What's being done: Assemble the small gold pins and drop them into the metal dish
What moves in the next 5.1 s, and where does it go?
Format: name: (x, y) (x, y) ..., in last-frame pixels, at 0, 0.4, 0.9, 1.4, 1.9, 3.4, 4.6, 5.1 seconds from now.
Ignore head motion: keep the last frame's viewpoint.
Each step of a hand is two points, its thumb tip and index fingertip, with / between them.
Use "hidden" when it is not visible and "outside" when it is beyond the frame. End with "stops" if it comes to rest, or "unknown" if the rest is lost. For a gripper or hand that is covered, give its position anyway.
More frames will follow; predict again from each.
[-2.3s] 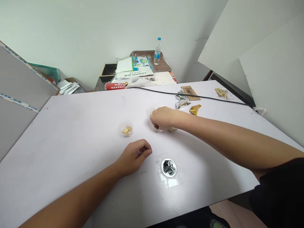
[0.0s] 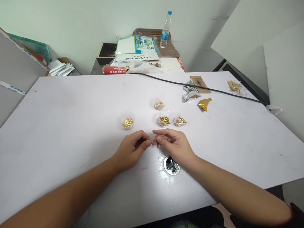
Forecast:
left hand: (151, 140)/(148, 145) (153, 142)/(148, 145) (152, 141)/(151, 145) (152, 140)/(148, 146) (152, 142)/(148, 148) (156, 140)/(148, 152) stops
right hand: (155, 137)/(153, 133) (155, 137)/(157, 141) (154, 134)/(155, 139) (152, 136)/(156, 144) (152, 137)/(156, 146) (155, 135)/(158, 151) (155, 133)/(158, 148) (155, 132)/(158, 148)

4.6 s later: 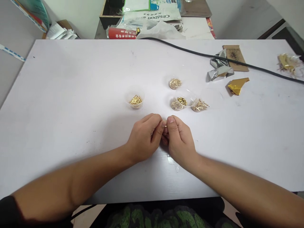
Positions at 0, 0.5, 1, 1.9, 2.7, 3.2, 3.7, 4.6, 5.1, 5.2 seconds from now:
left hand: (163, 122)/(157, 134) (165, 123)/(158, 136) (166, 123)/(158, 137) (161, 118)/(155, 129) (162, 122)/(154, 130) (162, 123)/(154, 131) (163, 125)/(156, 132) (165, 128)/(158, 134) stops
right hand: (167, 116)/(168, 133) (168, 115)/(168, 133) (168, 116)/(168, 133) (184, 123)/(181, 132) (195, 90)/(189, 86) (188, 95)/(186, 94) (196, 91)/(195, 90) (190, 101)/(186, 104) (188, 101)/(187, 108) (188, 102)/(187, 108)

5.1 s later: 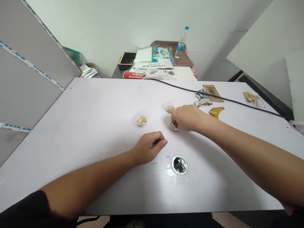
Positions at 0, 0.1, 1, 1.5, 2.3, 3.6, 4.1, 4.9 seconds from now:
left hand: (166, 141)/(160, 146) (166, 141)/(160, 146) (166, 141)/(160, 146) (166, 140)/(159, 146) (166, 141)/(159, 147) (163, 132)/(160, 141) (165, 133)/(160, 145) (167, 135)/(160, 145)
right hand: (181, 122)/(181, 127) (181, 123)/(182, 127) (177, 121)/(176, 125) (178, 119)/(176, 122) (185, 114)/(174, 114) (165, 137)/(164, 135) (165, 134)/(166, 141) (166, 132)/(166, 145)

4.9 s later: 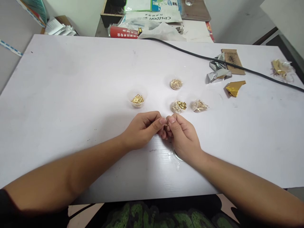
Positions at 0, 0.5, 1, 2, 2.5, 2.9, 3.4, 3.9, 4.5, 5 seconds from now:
right hand: (169, 116)/(168, 132) (168, 118)/(169, 133) (168, 116)/(169, 132) (165, 117)/(169, 132) (162, 119)/(170, 131) (162, 117)/(169, 132) (165, 115)/(168, 132) stops

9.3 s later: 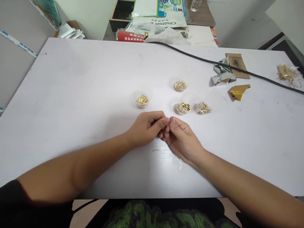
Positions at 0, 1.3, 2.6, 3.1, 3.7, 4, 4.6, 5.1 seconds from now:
left hand: (177, 123)/(164, 131) (178, 123)/(164, 131) (172, 115)/(163, 129) (170, 117)/(163, 130) (169, 121)/(165, 128) (164, 120)/(161, 126) (159, 123)/(149, 126) (162, 125)/(153, 128)
right hand: (171, 117)/(169, 133) (170, 117)/(169, 135) (177, 111)/(168, 130) (170, 123)/(169, 132) (174, 120)/(172, 129) (174, 121)/(173, 132) (184, 120)/(181, 130) (182, 120)/(180, 131)

